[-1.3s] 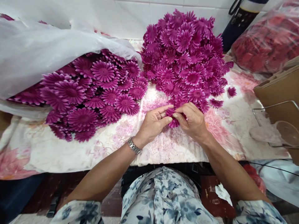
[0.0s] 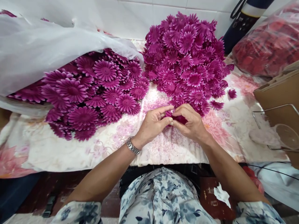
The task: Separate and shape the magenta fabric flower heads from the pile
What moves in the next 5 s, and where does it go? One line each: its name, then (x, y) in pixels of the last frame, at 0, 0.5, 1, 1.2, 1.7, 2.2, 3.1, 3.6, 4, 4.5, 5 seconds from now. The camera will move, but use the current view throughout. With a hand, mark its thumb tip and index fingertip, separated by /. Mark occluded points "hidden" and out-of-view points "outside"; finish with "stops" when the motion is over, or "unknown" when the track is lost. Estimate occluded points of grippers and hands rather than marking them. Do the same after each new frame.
stack of magenta fabric flower heads: (172, 116) (170, 118) (172, 117) (168, 116) (166, 117) (171, 100) (169, 104) stops
left hand: (176, 119)/(176, 107) (175, 116)/(173, 105) (178, 120)/(178, 107) (173, 115)/(171, 103) (172, 115)/(171, 108) (174, 99)/(172, 90) (170, 103)/(172, 97) (171, 102)/(171, 97) (168, 104)/(169, 99) (170, 102)/(171, 101) (174, 106)/(174, 98)
right hand: (170, 120)/(172, 119) (190, 106)/(188, 107) (177, 113)/(177, 116) (192, 103)/(192, 105) (168, 117)/(170, 115) (170, 103)/(171, 100) (176, 99)/(173, 101) (169, 105)/(172, 104) (182, 94)/(182, 98) (168, 105)/(170, 107) (175, 100)/(173, 105)

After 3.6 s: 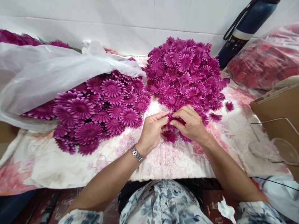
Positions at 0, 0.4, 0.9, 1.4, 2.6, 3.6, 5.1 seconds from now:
left hand: (172, 119)/(173, 113) (170, 120)/(171, 115) (172, 118)/(173, 117) (176, 122)/(176, 114) (175, 120)/(173, 121) (171, 120)/(170, 107) (175, 115)/(165, 128)
right hand: (170, 121)/(173, 119) (183, 110)/(182, 113) (170, 121)/(171, 122) (176, 117)/(175, 121) (182, 114)/(182, 117) (177, 118)/(175, 113) (169, 125)/(173, 116)

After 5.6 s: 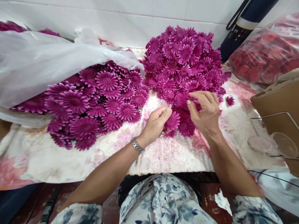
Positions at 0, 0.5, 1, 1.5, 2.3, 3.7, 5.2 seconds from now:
stack of magenta fabric flower heads: (172, 120) (171, 114) (170, 116) (166, 115) (167, 114) (171, 116) (170, 115)
left hand: (172, 108)/(169, 120) (175, 112)/(170, 114) (173, 115)/(167, 118) (167, 114)/(163, 117) (168, 113)/(161, 113) (175, 115)/(174, 114) (174, 115)/(173, 115)
right hand: (190, 100)/(189, 98) (172, 114)/(174, 117) (175, 113)/(175, 115) (185, 107)/(184, 111) (197, 97)/(195, 93) (171, 115)/(172, 117) (171, 115)/(173, 117)

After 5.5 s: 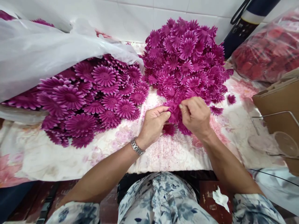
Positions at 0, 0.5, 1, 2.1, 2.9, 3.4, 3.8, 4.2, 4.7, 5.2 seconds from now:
stack of magenta fabric flower heads: (172, 113) (170, 112) (173, 112) (171, 112) (172, 114) (174, 119) (170, 116) (172, 116) stops
left hand: (175, 113)/(174, 112) (174, 111)/(174, 112) (175, 112)/(173, 112) (175, 110)/(173, 103) (177, 115)/(172, 110) (179, 119)/(177, 112) (178, 117)/(174, 110) (175, 126)/(178, 114) (180, 118)/(178, 118) (176, 115)/(177, 112)
right hand: (183, 104)/(182, 107) (170, 113)/(174, 114) (193, 96)/(196, 93) (189, 104)/(189, 99) (263, 145)/(270, 143) (245, 131)/(245, 131) (181, 119)/(174, 120) (175, 115)/(175, 116) (180, 115)/(175, 116) (188, 107)/(189, 103)

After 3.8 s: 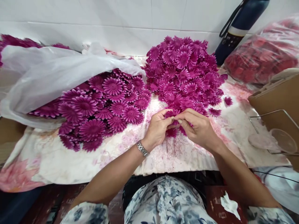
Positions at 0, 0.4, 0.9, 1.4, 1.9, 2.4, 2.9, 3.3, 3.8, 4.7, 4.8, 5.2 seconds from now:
stack of magenta fabric flower heads: (171, 118) (173, 118) (175, 120) (174, 118) (174, 117) (179, 117) (182, 116) (182, 117) (180, 118) (173, 114) (172, 113) (171, 111)
left hand: (178, 118)/(175, 112) (176, 127)/(178, 116) (180, 119)/(179, 119) (177, 117)/(178, 114) (177, 117)/(177, 114) (178, 119)/(180, 113) (180, 120)/(181, 109) (183, 118)/(178, 116) (181, 117)/(178, 117) (176, 109)/(172, 117) (172, 107)/(171, 116) (171, 106)/(170, 115)
right hand: (181, 120)/(175, 120) (176, 117)/(176, 117) (181, 116)/(176, 118) (187, 109)/(188, 105) (180, 116)/(178, 111) (181, 120)/(180, 117) (184, 117)/(188, 123) (180, 120)/(183, 122) (178, 123)/(178, 127) (184, 118)/(183, 120) (186, 113)/(188, 121) (189, 112)/(200, 121)

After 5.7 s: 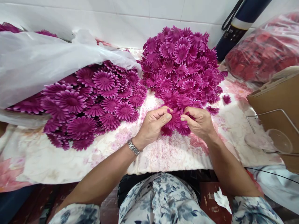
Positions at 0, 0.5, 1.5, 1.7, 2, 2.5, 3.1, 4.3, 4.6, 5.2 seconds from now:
stack of magenta fabric flower heads: (175, 118) (170, 115) (168, 110) (169, 108) (170, 108) (162, 105) (173, 118) (178, 117) (177, 117) (174, 116)
left hand: (175, 115)/(173, 121) (171, 111)/(170, 113) (168, 107)/(165, 115) (168, 105)/(164, 115) (170, 108)/(169, 115) (163, 105)/(160, 108) (180, 121)/(173, 118) (176, 117)/(170, 128) (174, 118)/(171, 122) (171, 116)/(170, 120)
right hand: (176, 117)/(187, 124) (177, 118)/(179, 119) (192, 103)/(192, 102) (194, 101)/(194, 105) (183, 110)/(184, 109) (188, 110)/(191, 115) (178, 120)/(177, 122) (176, 121)/(179, 122) (176, 122)/(178, 122) (171, 127)/(175, 114)

